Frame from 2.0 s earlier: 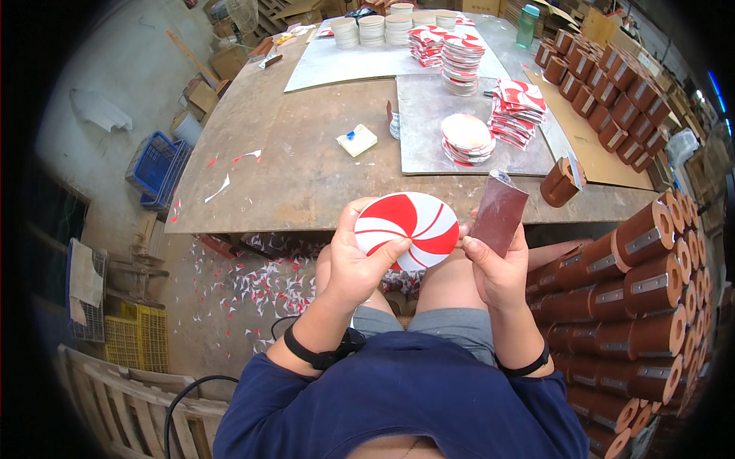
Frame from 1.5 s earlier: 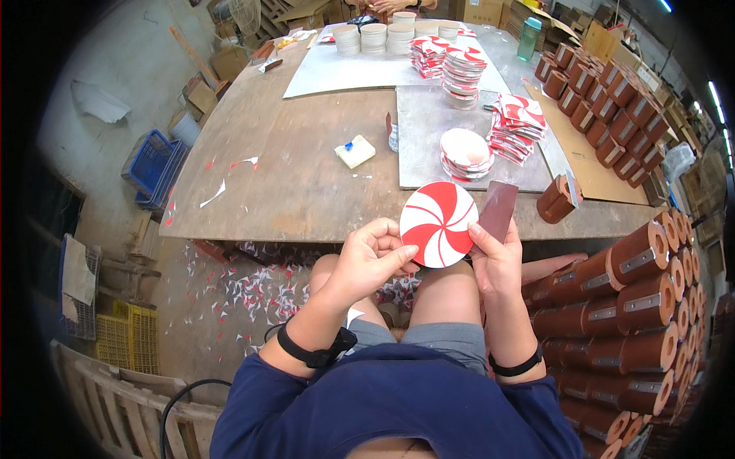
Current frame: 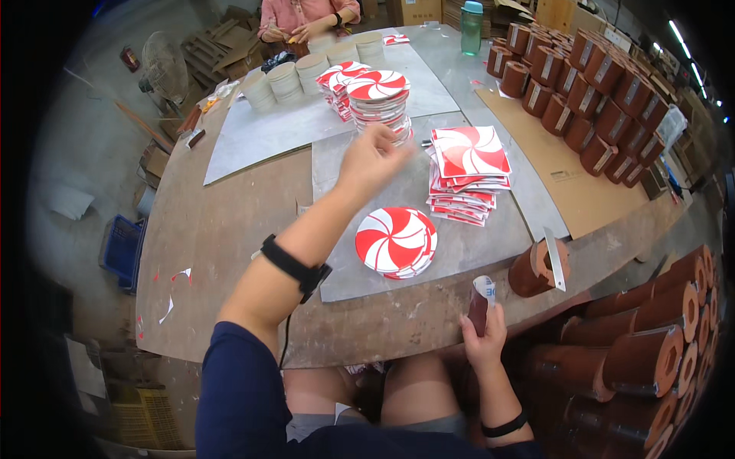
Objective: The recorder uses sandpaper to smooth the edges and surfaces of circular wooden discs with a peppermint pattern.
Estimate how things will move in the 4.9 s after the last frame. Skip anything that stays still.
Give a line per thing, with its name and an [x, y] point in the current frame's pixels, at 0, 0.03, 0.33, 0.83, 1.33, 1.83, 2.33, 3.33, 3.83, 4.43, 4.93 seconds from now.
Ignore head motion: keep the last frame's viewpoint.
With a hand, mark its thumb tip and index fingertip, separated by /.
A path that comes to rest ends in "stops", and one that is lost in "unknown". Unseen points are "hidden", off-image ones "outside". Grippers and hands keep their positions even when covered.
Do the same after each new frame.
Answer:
folded brown sandpaper with blue-printed backing: [481, 302] [480, 302] [478, 294] [460, 367] [382, 428] [363, 429] [366, 450] [347, 452] outside outside outside
red and white peppermint disc: [392, 238] [392, 238] [400, 235] [389, 400] [323, 449] [299, 458] [295, 455] [277, 450] [288, 442] [274, 450] [271, 451]
left hand: [403, 153]/[388, 143] [420, 179]/[400, 157] [395, 278]/[405, 201] [393, 423]/[414, 343] [317, 436]/[336, 400] [292, 447]/[317, 418] [293, 446]/[300, 416] [267, 438]/[281, 409] [280, 435]/[293, 398] [264, 440]/[279, 410] [260, 440]/[272, 408]
right hand: [462, 321]/[477, 299] [463, 320]/[477, 298] [462, 314]/[474, 293] [434, 392]/[472, 340] [368, 445]/[366, 425] [377, 440]/[347, 437] outside outside/[334, 458] outside outside outside

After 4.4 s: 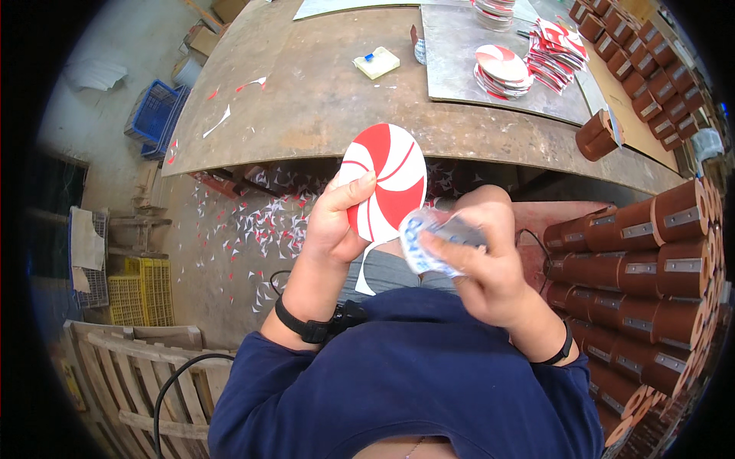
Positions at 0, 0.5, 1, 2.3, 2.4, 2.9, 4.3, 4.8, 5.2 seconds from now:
folded brown sandpaper with blue-printed backing: [439, 241] [425, 256] [433, 241] [441, 236] [493, 177] [475, 180] [428, 239] [467, 202] [474, 192]
red and white peppermint disc: [382, 182] [380, 179] [382, 171] [388, 167] [391, 164] [392, 156] [391, 155] [379, 155] [373, 147]
left hand: [365, 178]/[391, 149] [361, 172]/[386, 142] [359, 161]/[384, 135] [375, 160]/[391, 147] [376, 154]/[391, 139] [373, 148]/[378, 127] [379, 151]/[390, 131] [374, 156]/[363, 128] [370, 149]/[359, 121]
right hand: [455, 258]/[425, 240] [442, 263]/[419, 244] [445, 252]/[419, 234] [444, 245]/[436, 232] [479, 213]/[470, 179] [471, 205]/[460, 177] [446, 241]/[426, 220] [468, 227]/[455, 197] [461, 220]/[458, 190]

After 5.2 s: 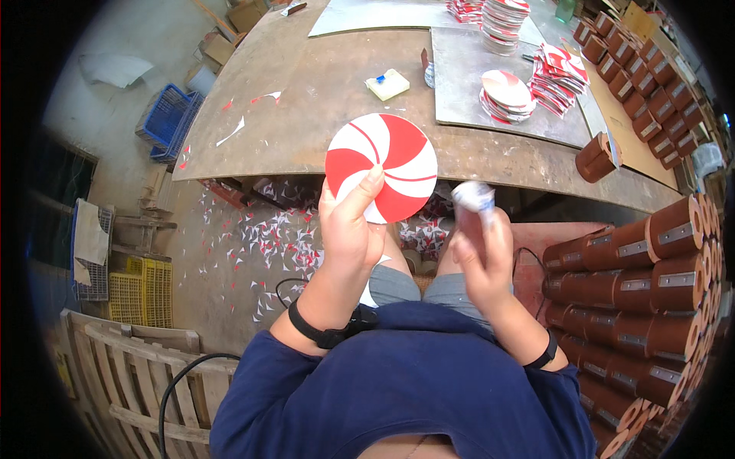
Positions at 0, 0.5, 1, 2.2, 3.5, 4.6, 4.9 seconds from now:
folded brown sandpaper with blue-printed backing: [473, 212] [486, 177] [463, 239] [475, 194] [492, 186] [482, 209] [528, 182]
red and white peppermint disc: [381, 169] [427, 221] [402, 207] [404, 184] [407, 198] [416, 243] [428, 181]
left hand: [378, 171]/[369, 145] [431, 196]/[427, 168] [399, 175]/[404, 162] [384, 154]/[388, 146] [395, 165]/[409, 163] [422, 205]/[435, 194] [398, 167]/[418, 154]
right hand: [460, 238]/[458, 211] [471, 207]/[473, 178] [470, 257]/[454, 237] [471, 227]/[461, 191] [488, 213]/[479, 192] [489, 230]/[473, 209] [515, 200]/[516, 179]

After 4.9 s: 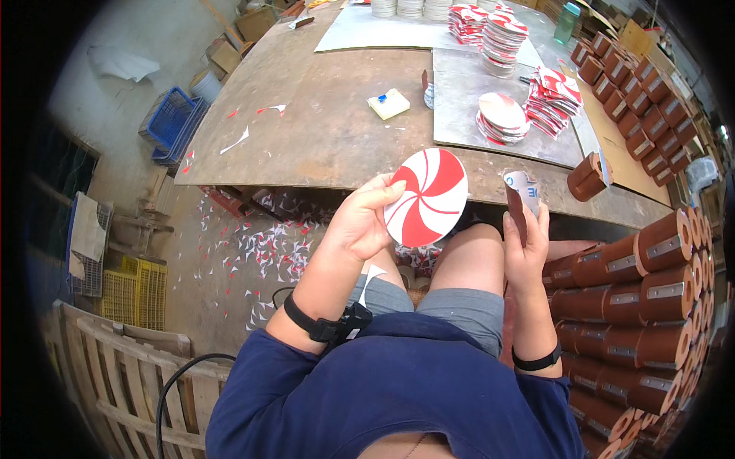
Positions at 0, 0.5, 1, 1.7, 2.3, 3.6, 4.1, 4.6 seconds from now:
folded brown sandpaper with blue-printed backing: [521, 201] [517, 202] [545, 174] [548, 178] [544, 187] [557, 178] [561, 179] [559, 188]
red and white peppermint disc: [426, 197] [424, 185] [453, 158] [491, 24] [503, 25] [510, 23] stops
left hand: [399, 183]/[418, 172] [395, 177]/[419, 167] [432, 145]/[440, 135] [481, 24]/[478, 18] [500, 26]/[491, 30] unknown
right hand: [508, 218]/[510, 197] [503, 223]/[506, 199] [531, 191]/[538, 170] [540, 192]/[545, 177] [534, 204]/[542, 185] [550, 188]/[556, 175] [553, 188]/[560, 175] [551, 196]/[557, 180]

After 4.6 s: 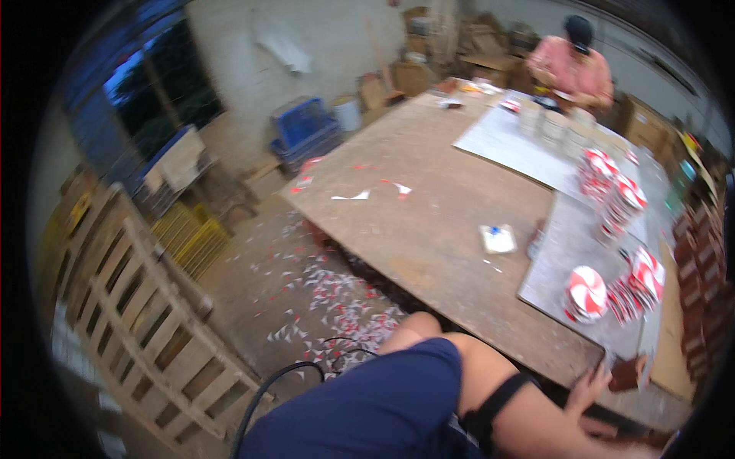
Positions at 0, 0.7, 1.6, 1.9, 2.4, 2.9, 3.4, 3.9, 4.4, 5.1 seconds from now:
folded brown sandpaper with blue-printed backing: [602, 365] [593, 352] [600, 399] [563, 397] [539, 386] [546, 386] [546, 400] [491, 416] [463, 413] [508, 412]
red and white peppermint disc: [588, 291] [579, 289] [557, 376] [514, 362] [488, 355] [491, 358] [486, 344] stops
right hand: [591, 370]/[604, 357] [578, 367]/[590, 353] [570, 398]/[594, 384] [536, 395]/[561, 384] [525, 401]/[529, 379] [524, 396]/[530, 380] [512, 414]/[532, 394] [479, 429]/[480, 411] [471, 422]/[462, 407] [497, 421]/[501, 403]

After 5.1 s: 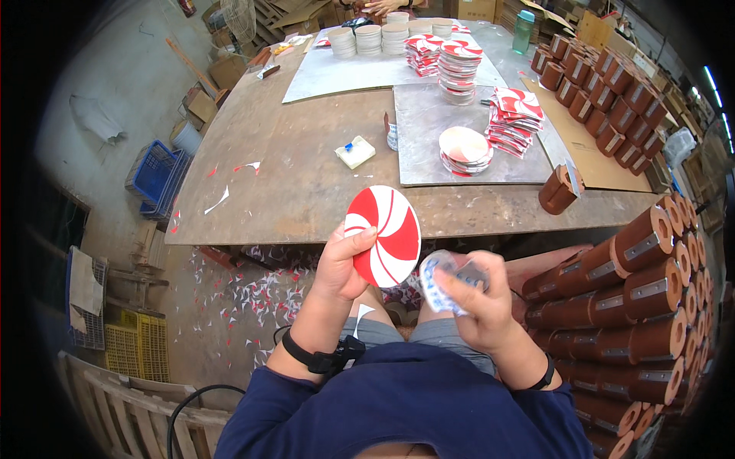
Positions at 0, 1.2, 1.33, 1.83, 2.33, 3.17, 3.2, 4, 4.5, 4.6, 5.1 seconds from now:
folded brown sandpaper with blue-printed backing: [452, 281] [455, 279] [454, 260] [508, 228] [427, 233] [468, 209] [471, 208] [481, 202] [456, 229] [486, 201] [453, 238]
red and white peppermint disc: [382, 236] [384, 232] [385, 235] [382, 219] [380, 230] [398, 233] [397, 231] [392, 205] [403, 213] [405, 217] [402, 222]
left hand: [370, 231]/[381, 204] [373, 226]/[383, 203] [373, 230]/[381, 202] [382, 228]/[375, 207] [404, 236]/[399, 209] [402, 244]/[393, 225] [402, 243]/[392, 225] [383, 210]/[387, 193] [391, 220]/[406, 201] [390, 218]/[406, 202] [393, 226]/[403, 207]
right hand: [452, 297]/[434, 276] [452, 292]/[439, 271] [449, 281]/[435, 257] [486, 249]/[490, 226] [428, 259]/[410, 226] [464, 239]/[455, 210] [465, 239]/[457, 212] [455, 226]/[461, 194] [461, 239]/[441, 214] [474, 224]/[463, 196] [460, 242]/[442, 220]

